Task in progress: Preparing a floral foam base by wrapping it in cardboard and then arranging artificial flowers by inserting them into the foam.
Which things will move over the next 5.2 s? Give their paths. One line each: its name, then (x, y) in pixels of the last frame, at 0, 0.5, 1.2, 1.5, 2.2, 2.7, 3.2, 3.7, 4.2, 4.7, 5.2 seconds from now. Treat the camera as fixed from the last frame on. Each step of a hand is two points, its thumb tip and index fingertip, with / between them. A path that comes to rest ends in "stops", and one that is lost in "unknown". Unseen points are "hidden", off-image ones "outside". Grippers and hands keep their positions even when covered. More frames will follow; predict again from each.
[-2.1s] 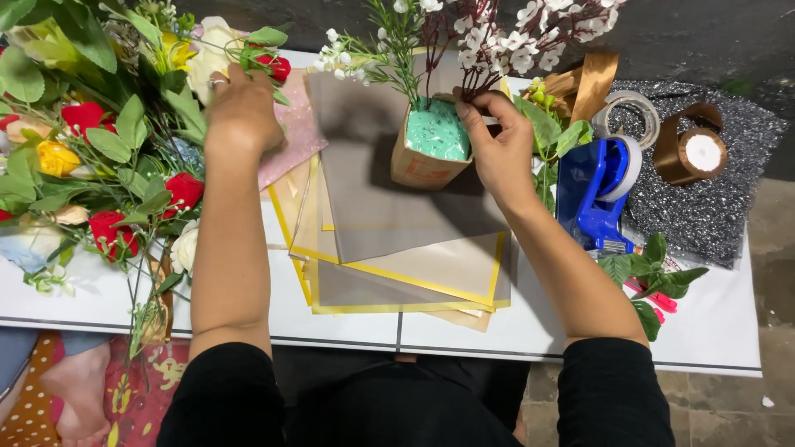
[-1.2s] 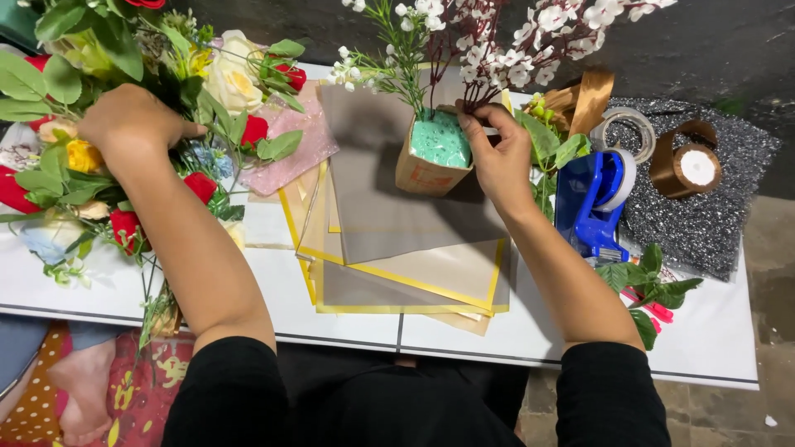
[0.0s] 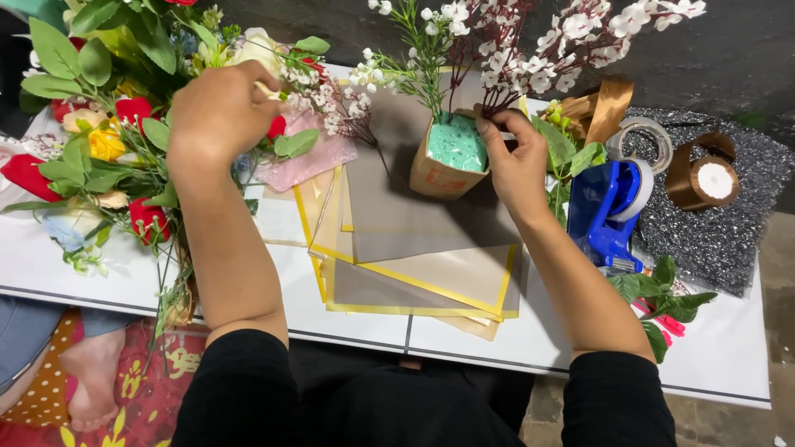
white blossom sprig with dark red stem: (338, 109) (338, 109) (334, 98) (354, 74) (298, 12) (357, 34) (466, 47) (474, 48) (474, 45) (472, 51) (474, 56)
left hand: (272, 105)/(278, 95) (224, 97)/(191, 122) (369, 137)/(340, 128) (353, 128)/(335, 131) (331, 67)/(319, 60) (403, 70)/(392, 56) (464, 103)/(456, 94) (473, 86)/(451, 57) (478, 72)/(449, 60) (464, 76)/(438, 63) (454, 101)/(424, 99)

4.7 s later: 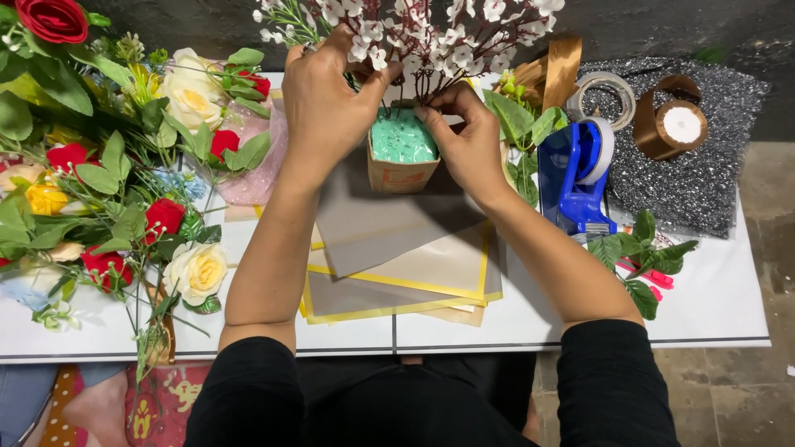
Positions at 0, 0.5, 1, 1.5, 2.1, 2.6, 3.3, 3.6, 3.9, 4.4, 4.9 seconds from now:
white blossom sprig with dark red stem: (395, 37) (402, 42) (404, 42) (396, 39) (398, 37) (386, 38) (390, 31) (376, 32) (383, 31) (382, 36) (359, 33)
left hand: (391, 66)/(362, 57) (391, 92)/(359, 96) (387, 96)/(368, 69) (246, 22)/(164, 10) (410, 124)/(390, 95) (401, 100)/(389, 95) (399, 99)/(379, 85) (399, 100)/(378, 88) (401, 102)/(381, 85) (371, 132)/(379, 88) (412, 101)/(401, 89)

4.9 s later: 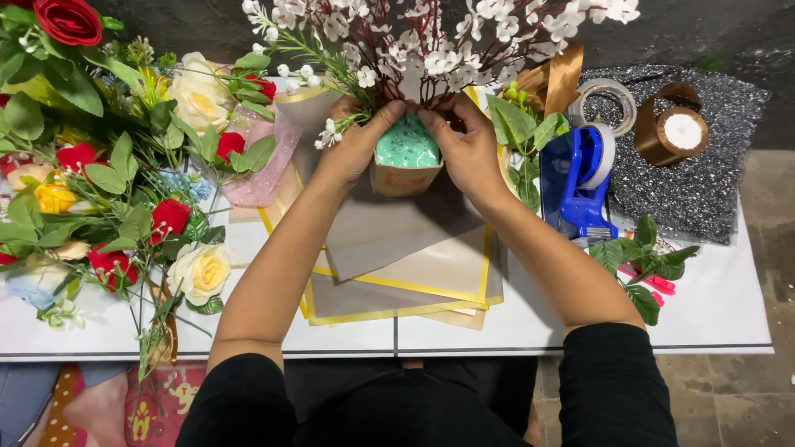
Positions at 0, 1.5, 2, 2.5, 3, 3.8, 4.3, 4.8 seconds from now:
white blossom sprig with dark red stem: (366, 35) (369, 40) (368, 39) (376, 43) (370, 46) (355, 53) (356, 56) (365, 52)
left hand: (417, 102)/(407, 90) (399, 110)/(380, 95) (394, 97)/(363, 110) (401, 101)/(398, 91) (406, 108)/(406, 94) (403, 113)/(381, 115) (404, 114)/(402, 106) (404, 114)/(403, 105)
right hand: (421, 108)/(425, 110) (429, 106)/(429, 102) (428, 108)/(435, 106) (427, 109)/(436, 101) (408, 116)/(410, 104) (407, 100)/(410, 100) (415, 100)/(417, 99) (414, 105)/(415, 94)

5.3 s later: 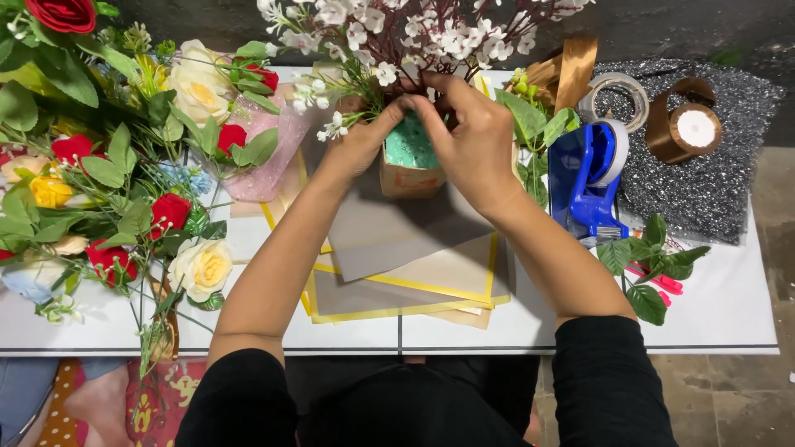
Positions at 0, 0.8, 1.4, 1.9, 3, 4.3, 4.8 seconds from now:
cardboard-wrapped green foam base: (411, 154) (410, 154) (411, 153) (418, 148) (414, 150) (415, 96) (420, 97)
white blossom sprig with dark red stem: (385, 35) (403, 36) (399, 33) (407, 28) (394, 35) (407, 4) (406, 7)
left hand: (403, 99)/(407, 86) (392, 90)/(391, 78) (393, 97)/(386, 84) (397, 110)/(369, 91) (408, 105)/(376, 84) (403, 109)/(376, 56) (409, 106)/(419, 80)
right hand: (417, 96)/(426, 86) (436, 89)/(440, 97) (431, 90)/(437, 91) (456, 89)/(474, 92) (438, 106)/(448, 97) (441, 83)/(455, 43) (441, 86)/(435, 50)

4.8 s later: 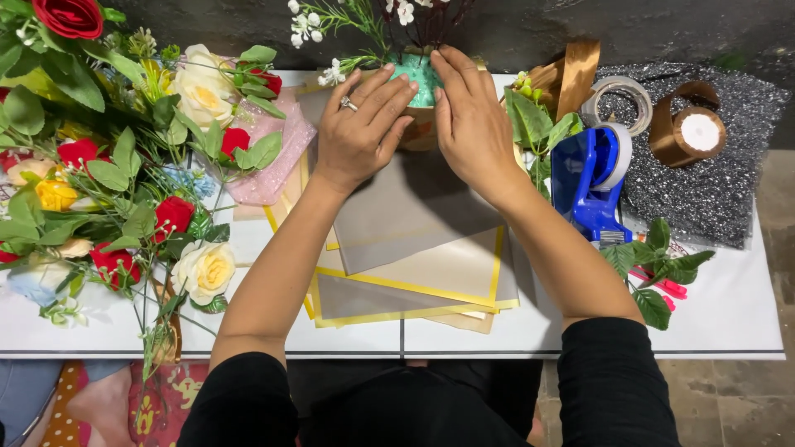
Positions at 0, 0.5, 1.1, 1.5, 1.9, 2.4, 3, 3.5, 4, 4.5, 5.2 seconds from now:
white blossom sprig with dark red stem: (405, 12) (406, 14) (413, 9) (410, 14) (408, 10) (410, 10) (409, 6) outside outside outside outside
small red rosebud stem with leaves: (261, 82) (261, 82) (261, 82) (253, 80) (255, 26) (283, 14) (329, 69) stops
red rose stem with broad leaves: hidden hidden hidden hidden hidden hidden hidden hidden hidden (151, 102) (199, 99)
left hand: (408, 111)/(418, 85) (402, 105)/(414, 88) (220, 108)/(227, 89) (187, 89)/(198, 35) (215, 65)/(206, 58) (288, 75)/(269, 51) (421, 153)/(373, 79) (415, 149)/(382, 80) (416, 143)/(381, 82) (423, 153)/(386, 88) (425, 141)/(390, 79)
right hand: (440, 91)/(434, 55) (419, 104)/(431, 59) (444, 117)/(433, 87) (432, 129)/(426, 95) (424, 138)/(427, 93) (426, 139)/(426, 93) (427, 141)/(424, 92) (343, 175)/(336, 159) (195, 177)/(194, 173) (283, 153)/(281, 148) (418, 236)/(413, 223)

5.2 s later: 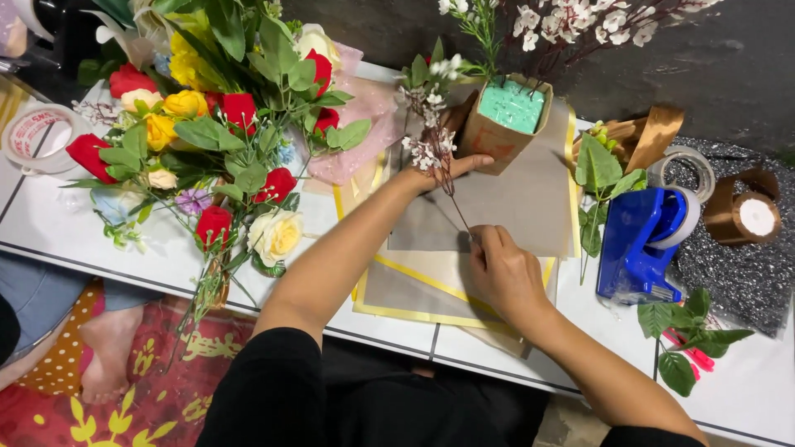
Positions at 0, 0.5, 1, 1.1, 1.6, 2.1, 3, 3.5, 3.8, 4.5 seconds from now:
cardboard-wrapped green foam base: (506, 124) (502, 124) (501, 126) (503, 126) (501, 128) (502, 130) (509, 148) stops
white blossom sprig with dark red stem: (532, 27) (526, 29) (515, 33) (518, 33) (515, 39) (516, 42) (541, 57) (544, 60) (544, 59) (536, 51)
white blossom sprig with dark red stem: (435, 147) (409, 139) (695, 65) (713, 55) (641, 49) (697, 61) (680, 75) (674, 78) (654, 79) (630, 65)
left hand: (493, 163)/(475, 98) (480, 170)/(472, 121) (493, 165)/(472, 94) (493, 166)/(474, 97) (492, 165)/(475, 99) (492, 168)/(475, 100) (492, 176)/(490, 105) (491, 178)/(492, 108) stops
right hand: (477, 248)/(476, 235) (454, 194)/(457, 190) (629, 105)/(621, 106) (629, 88)/(625, 81) (619, 61)/(624, 59) (625, 65)/(630, 63) (662, 66)/(666, 76) (628, 86)/(617, 71) (599, 96)/(604, 67) (573, 82)/(583, 73)

